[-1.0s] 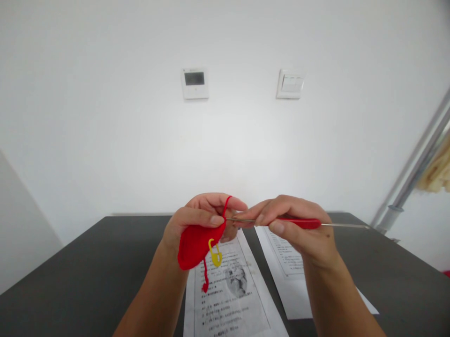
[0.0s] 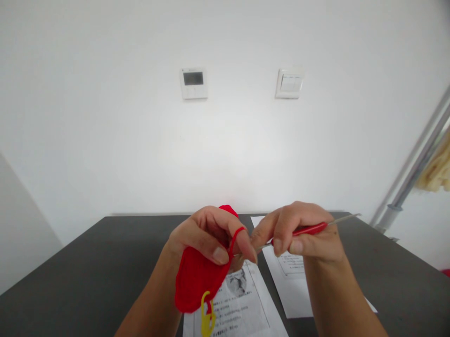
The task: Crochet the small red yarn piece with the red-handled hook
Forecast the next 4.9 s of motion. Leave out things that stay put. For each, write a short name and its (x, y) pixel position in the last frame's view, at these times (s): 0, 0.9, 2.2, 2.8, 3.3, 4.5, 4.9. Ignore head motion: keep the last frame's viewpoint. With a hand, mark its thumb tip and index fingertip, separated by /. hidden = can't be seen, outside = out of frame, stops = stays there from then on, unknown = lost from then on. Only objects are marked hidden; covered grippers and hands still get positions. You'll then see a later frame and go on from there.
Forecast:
small red crochet piece with yellow stitch marker: (200, 276) (222, 250) (219, 229) (222, 228) (224, 226) (221, 238) (220, 244)
red-handled crochet hook: (304, 231) (273, 216) (277, 245) (280, 243) (283, 237) (289, 218) (294, 221)
left hand: (224, 261)/(242, 260) (232, 239)/(233, 237) (236, 212)/(228, 203) (232, 206)/(235, 184) (233, 201)/(235, 185) (235, 219)/(241, 203) (235, 228)/(243, 211)
right hand: (287, 250)/(277, 255) (275, 212)/(269, 223) (242, 227)/(231, 223) (245, 224)/(229, 223) (247, 221)/(232, 221) (266, 220)/(257, 223) (269, 223)/(259, 232)

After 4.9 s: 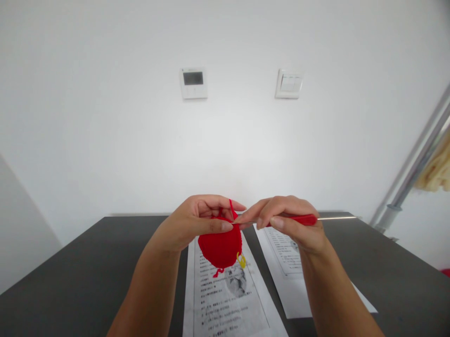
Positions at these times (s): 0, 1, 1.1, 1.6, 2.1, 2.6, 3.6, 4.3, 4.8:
small red crochet piece with yellow stitch marker: (220, 243) (222, 249) (221, 251) (224, 232) (224, 218) (220, 210) (221, 216) (221, 222) (221, 225)
red-handled crochet hook: (295, 220) (299, 228) (300, 228) (281, 232) (270, 231) (266, 233) (284, 214) (283, 206) (284, 208)
left hand: (235, 227)/(243, 210) (238, 235)/(240, 230) (238, 238)/(240, 233) (231, 220)/(233, 218) (221, 205)/(229, 198) (216, 197)/(227, 191) (227, 199)/(229, 191) (227, 204)/(230, 192) (228, 210)/(233, 201)
right hand: (269, 222)/(259, 232) (264, 231)/(257, 247) (266, 233)/(258, 249) (250, 227)/(239, 235) (240, 222)/(227, 222) (237, 218)/(225, 216) (254, 208)/(243, 211) (264, 200)/(253, 203) (267, 203)/(260, 211)

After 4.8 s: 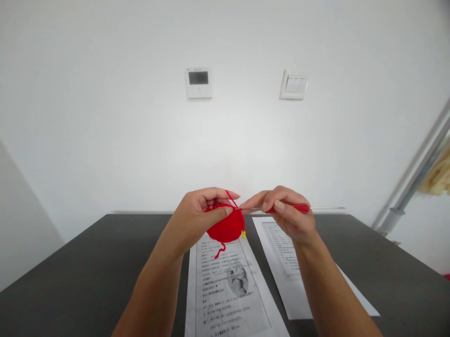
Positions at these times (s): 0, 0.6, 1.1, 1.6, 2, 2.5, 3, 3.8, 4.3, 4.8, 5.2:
small red crochet piece with yellow stitch marker: (226, 225) (231, 217) (223, 201) (223, 197) (226, 204) (227, 213) (227, 201) (226, 200) (227, 208) (228, 211) (227, 212)
red-handled crochet hook: (290, 209) (293, 218) (264, 236) (259, 230) (264, 228) (269, 234) (257, 236) (257, 233) (275, 225) (278, 222) (278, 222)
left hand: (233, 210)/(237, 201) (230, 204)/(239, 202) (222, 193)/(229, 189) (219, 190)/(227, 183) (225, 193)/(227, 181) (236, 196)/(238, 184) (235, 189)/(234, 176) (229, 190)/(234, 175) (231, 194)/(239, 182) (228, 197)/(236, 186) (228, 197)/(234, 192)
right hand: (272, 203)/(265, 212) (261, 207)/(253, 217) (241, 214)/(231, 213) (239, 210)/(229, 208) (240, 211)/(231, 209) (244, 220)/(234, 215) (240, 215)/(230, 210) (241, 212)/(231, 207) (249, 208)/(240, 209) stops

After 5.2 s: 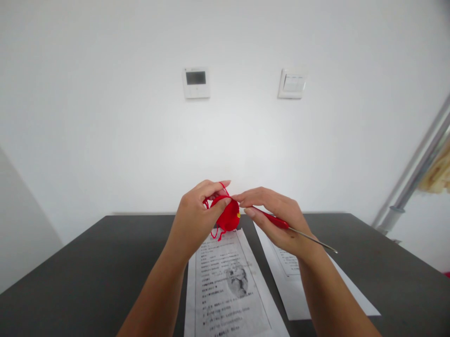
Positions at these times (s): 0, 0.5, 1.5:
small red crochet piece with yellow stitch marker: (226, 212) (222, 205) (227, 239)
red-handled crochet hook: (276, 221) (277, 223) (286, 203)
left hand: (226, 197)/(232, 192) (219, 194)/(227, 183) (238, 216)/(241, 205)
right hand: (247, 211)/(237, 209) (246, 211)/(235, 208) (276, 199)/(268, 208)

